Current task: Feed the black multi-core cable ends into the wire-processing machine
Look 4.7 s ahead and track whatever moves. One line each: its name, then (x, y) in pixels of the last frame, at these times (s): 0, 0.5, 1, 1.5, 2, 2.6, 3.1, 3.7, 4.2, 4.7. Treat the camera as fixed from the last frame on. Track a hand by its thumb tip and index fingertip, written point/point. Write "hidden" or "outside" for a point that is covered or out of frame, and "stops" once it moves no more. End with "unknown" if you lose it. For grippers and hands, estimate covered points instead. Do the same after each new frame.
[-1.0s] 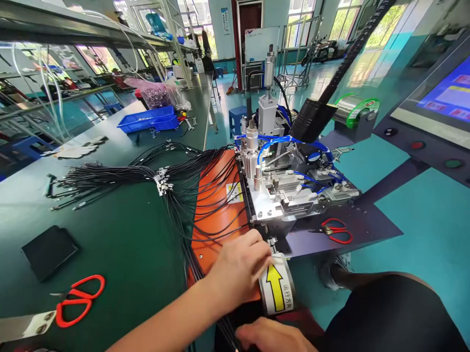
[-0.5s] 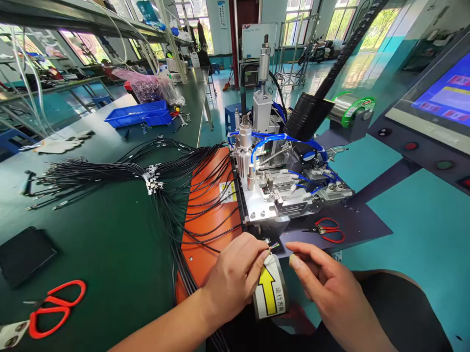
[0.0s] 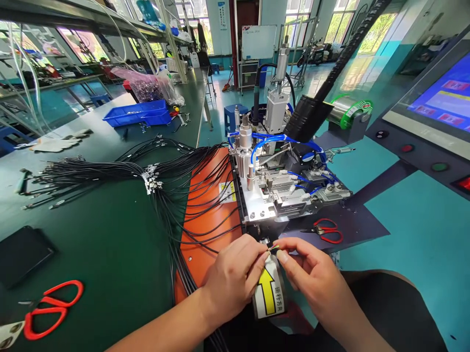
left hand: (265, 258)/(269, 258) (264, 259)/(267, 261) (264, 258)/(266, 261) (264, 259)/(266, 260) (261, 256)/(263, 260) (262, 254)/(265, 257) (262, 254)/(264, 257) (263, 257)/(265, 260) (263, 257)/(264, 259) (257, 254)/(265, 248)
right hand: (279, 250)/(273, 248) (288, 257)/(283, 243) (283, 256)/(277, 246) (275, 254)/(273, 257) (275, 260)/(267, 260) (281, 254)/(273, 247) (276, 251)/(273, 257) (274, 246)/(271, 250) (272, 243)/(271, 251) (273, 238)/(269, 245)

